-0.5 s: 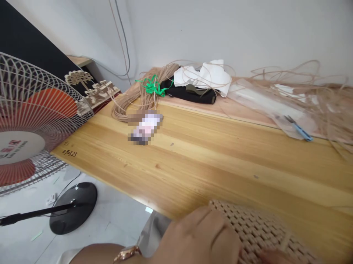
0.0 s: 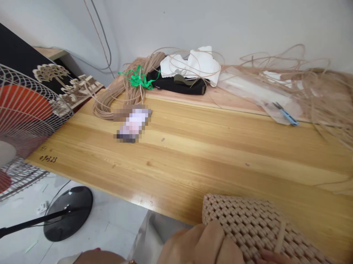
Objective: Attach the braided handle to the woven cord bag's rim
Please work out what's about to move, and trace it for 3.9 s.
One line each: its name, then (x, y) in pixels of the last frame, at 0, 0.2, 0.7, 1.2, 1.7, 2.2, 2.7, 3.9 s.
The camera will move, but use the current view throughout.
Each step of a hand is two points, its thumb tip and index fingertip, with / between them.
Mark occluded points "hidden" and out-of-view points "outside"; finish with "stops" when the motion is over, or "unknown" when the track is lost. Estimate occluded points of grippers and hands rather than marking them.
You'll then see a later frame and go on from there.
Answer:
woven cord bag with braided handle: (249, 221) (250, 219) (251, 216) (246, 211) (245, 235) (230, 244) (235, 249) (237, 263)

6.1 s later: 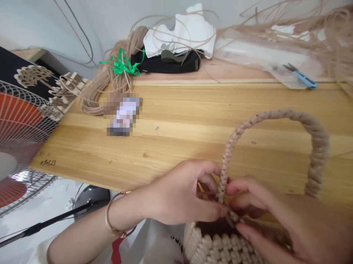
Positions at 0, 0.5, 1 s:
woven cord bag with braided handle: (229, 246) (226, 244) (235, 203)
left hand: (229, 214)/(231, 197) (229, 210)/(234, 189) (219, 150)/(222, 128)

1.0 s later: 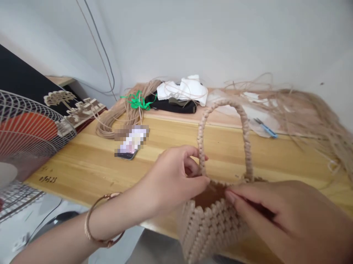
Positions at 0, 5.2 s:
woven cord bag with braided handle: (218, 220) (224, 202)
left hand: (207, 179)/(210, 164) (205, 184)/(201, 170)

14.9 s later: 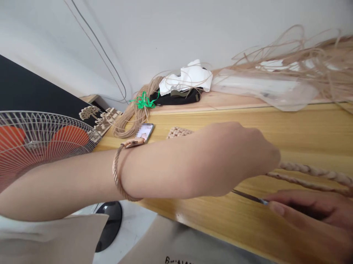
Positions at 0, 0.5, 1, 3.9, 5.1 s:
woven cord bag with braided handle: (181, 133) (214, 147) (176, 141) (195, 209) (218, 209)
blue-handled thread snips: (264, 202) hidden hidden (266, 167) (266, 167)
left hand: (232, 162)/(240, 174) (206, 138)/(204, 144) (162, 135)/(163, 127) (189, 177)/(192, 164) (202, 186)/(193, 151)

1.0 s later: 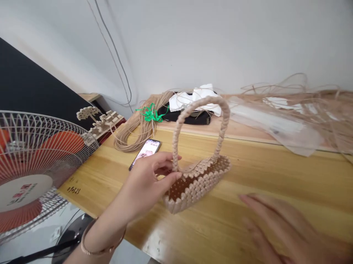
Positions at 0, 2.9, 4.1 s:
woven cord bag with braided handle: (199, 183) outside outside
left hand: (182, 173)/(183, 161) (213, 236)/(217, 219) (222, 240)/(202, 182)
right hand: (235, 218)/(225, 197) (240, 250)/outside (233, 240)/(226, 247)

